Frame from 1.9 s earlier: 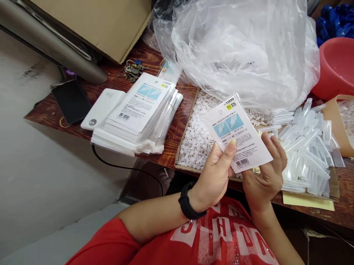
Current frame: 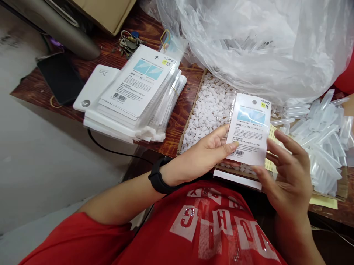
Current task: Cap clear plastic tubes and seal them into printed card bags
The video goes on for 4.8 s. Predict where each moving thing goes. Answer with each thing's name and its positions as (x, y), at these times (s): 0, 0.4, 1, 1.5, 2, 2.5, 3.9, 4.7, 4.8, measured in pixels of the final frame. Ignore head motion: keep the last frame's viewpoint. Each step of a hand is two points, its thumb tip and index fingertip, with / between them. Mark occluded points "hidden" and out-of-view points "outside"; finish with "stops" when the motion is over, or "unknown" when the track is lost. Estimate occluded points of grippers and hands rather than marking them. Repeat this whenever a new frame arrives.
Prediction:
printed card bag: (249, 130) (249, 134) (258, 125) (250, 130) (241, 132) (248, 125) (243, 139) (238, 137) (238, 137)
white adhesive backing strip: (237, 179) (243, 185) hidden hidden outside hidden hidden hidden hidden
left hand: (246, 143)/(254, 125) (243, 150)/(241, 119) (256, 154)/(250, 108) (248, 146)/(248, 120) (241, 145)/(241, 139) (244, 141)/(251, 132) (234, 164)/(251, 146) (230, 170)/(246, 145) (231, 165)/(246, 144)
right hand: (253, 164)/(271, 141) (259, 174)/(257, 160) (236, 174)/(238, 171) (240, 172)/(239, 173) outside unknown

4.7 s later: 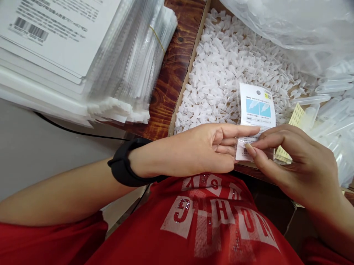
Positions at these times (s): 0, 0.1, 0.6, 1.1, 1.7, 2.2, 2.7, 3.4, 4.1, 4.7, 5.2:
printed card bag: (257, 121) (257, 121) (256, 119) (260, 120) (255, 119) (253, 116) (253, 116) (252, 116) (256, 116) (258, 131) (253, 132)
left hand: (244, 167)/(266, 133) (244, 161)/(266, 132) (241, 161)/(264, 131) (245, 147)/(265, 119) (237, 154)/(259, 124) (241, 154)/(257, 122) unknown
right hand: (252, 149)/(257, 154) (252, 148)/(256, 153) (250, 147)/(255, 152) (262, 188)/(246, 187) (247, 147)/(254, 151) (245, 142)/(251, 145) (245, 141)/(249, 146) (244, 140)/(248, 144) (278, 164)/(295, 139) (287, 173)/(289, 187) (278, 178)/(296, 189)

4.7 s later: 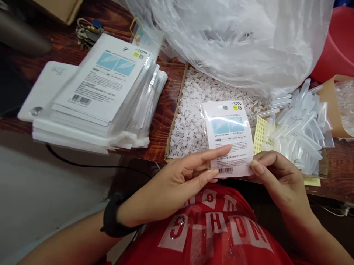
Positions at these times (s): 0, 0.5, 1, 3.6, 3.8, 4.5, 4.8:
printed card bag: (227, 139) (223, 140) (240, 189) hidden hidden hidden hidden
left hand: (220, 174)/(231, 148) (210, 182)/(211, 142) (245, 148)/(235, 135) (106, 71)/(99, 61) (98, 44)/(72, 22) (252, 56)/(253, 46) (254, 35)/(252, 21)
right hand: (251, 165)/(257, 175) (249, 171)/(259, 174) (267, 204)/(260, 205) (231, 126)/(218, 123) (230, 126)/(218, 125) (243, 133)/(225, 132) (250, 139)/(243, 135)

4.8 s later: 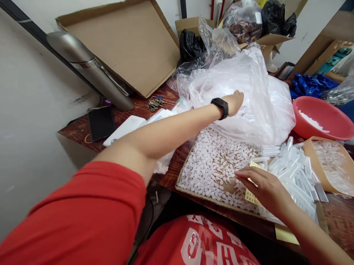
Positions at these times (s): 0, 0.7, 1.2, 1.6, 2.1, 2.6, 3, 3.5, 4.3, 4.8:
pair of clear plastic tubes: hidden (251, 199) (260, 182) (254, 169) (248, 155) (231, 175) (230, 184) (235, 197) (239, 199) (229, 174)
left hand: (245, 112)/(243, 104) (250, 203)/(251, 202) (259, 185)/(256, 185) (264, 161)/(259, 152) (256, 155)/(264, 159) (238, 181)/(234, 188) (239, 192)/(236, 188) (235, 204)/(244, 196) (245, 207)/(246, 200) (243, 173)/(245, 184)
right hand: (242, 179)/(236, 175) (260, 199)/(259, 198) (267, 192)/(267, 185) (233, 191)/(222, 183) (230, 191)/(218, 185) (255, 181)/(259, 170) (252, 186)/(256, 174) (248, 206)/(257, 191) (255, 204)/(249, 197) (232, 207)/(249, 184)

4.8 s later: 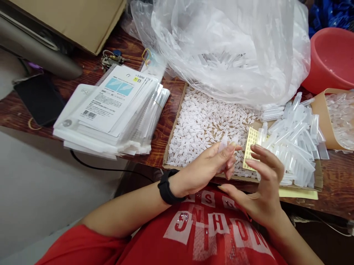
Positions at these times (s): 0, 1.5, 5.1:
pair of clear plastic tubes: (223, 146) (234, 166) (233, 171)
left hand: (241, 143)/(242, 154) (249, 174)/(233, 182) (247, 186)/(242, 180)
right hand: (228, 179)/(249, 155) (338, 111)/(337, 103) (283, 169)/(276, 153)

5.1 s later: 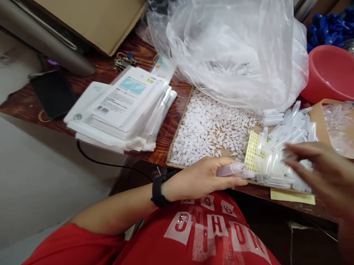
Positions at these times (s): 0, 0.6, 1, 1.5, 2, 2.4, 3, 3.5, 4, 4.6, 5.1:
printed card bag: (124, 98) (124, 98) (124, 98) (124, 98) (124, 98) (124, 98) (124, 98) (124, 98) (116, 93) (130, 79) (214, 111)
pair of clear plastic tubes: (235, 171) (239, 183) (244, 192) (244, 186) (228, 159) (228, 158) (234, 151) (237, 153) (228, 155) (242, 167) (250, 159)
left hand: (248, 184)/(242, 180) (236, 184)/(248, 177) (239, 183)/(250, 179) (236, 181)/(251, 179) (240, 165)/(238, 157) (248, 166)/(235, 169) (242, 134)/(248, 154) (196, 152)/(185, 127) (114, 81)/(104, 94) (107, 81)/(135, 78) (213, 115)/(218, 108)
right hand: (282, 171)/(275, 154) (256, 193)/(251, 178) (256, 192)/(254, 189) (254, 191)/(255, 189) (350, 169)/(336, 166) (332, 163)/(334, 163) (299, 166)/(303, 156) (240, 166)/(244, 154) (232, 167)/(236, 155) (245, 177)/(251, 167) (253, 168)/(261, 160)

